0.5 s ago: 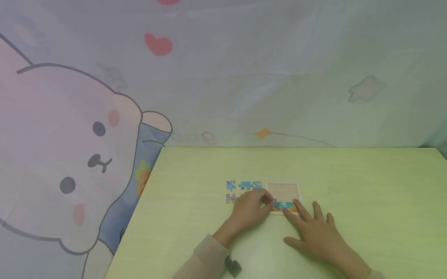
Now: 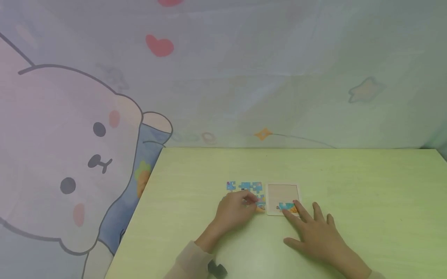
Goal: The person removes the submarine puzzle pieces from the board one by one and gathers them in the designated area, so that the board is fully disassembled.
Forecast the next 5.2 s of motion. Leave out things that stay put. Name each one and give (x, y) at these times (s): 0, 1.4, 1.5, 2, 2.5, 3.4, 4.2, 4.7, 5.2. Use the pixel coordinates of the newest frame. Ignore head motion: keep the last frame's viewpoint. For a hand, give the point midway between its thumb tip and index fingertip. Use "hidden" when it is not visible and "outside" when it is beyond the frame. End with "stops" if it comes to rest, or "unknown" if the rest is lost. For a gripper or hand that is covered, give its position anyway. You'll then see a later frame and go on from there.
orange and blue corner puzzle piece: (261, 208) (229, 213) stops
turquoise edge puzzle piece: (285, 206) (285, 206) (285, 206) (285, 206) (285, 206) (285, 210) (286, 209) (284, 209) (269, 210)
left hand: (253, 200) (223, 203) (224, 202) (246, 205) (270, 204) (276, 206) (276, 202) (274, 202) (260, 202)

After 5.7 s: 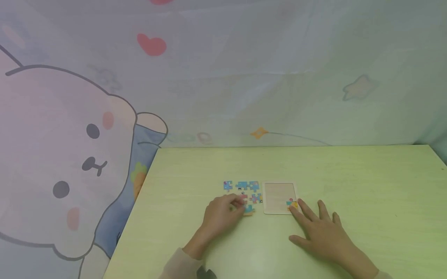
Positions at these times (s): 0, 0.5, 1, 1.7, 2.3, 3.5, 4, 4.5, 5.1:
yellow corner puzzle piece with red tab: (293, 205) (293, 205) (293, 205) (293, 205) (294, 203) (294, 204) (282, 200) (256, 207) (258, 210)
left hand: (241, 202) (236, 203) (238, 201) (268, 194) (284, 198) (285, 197) (274, 193) (252, 199) (252, 201)

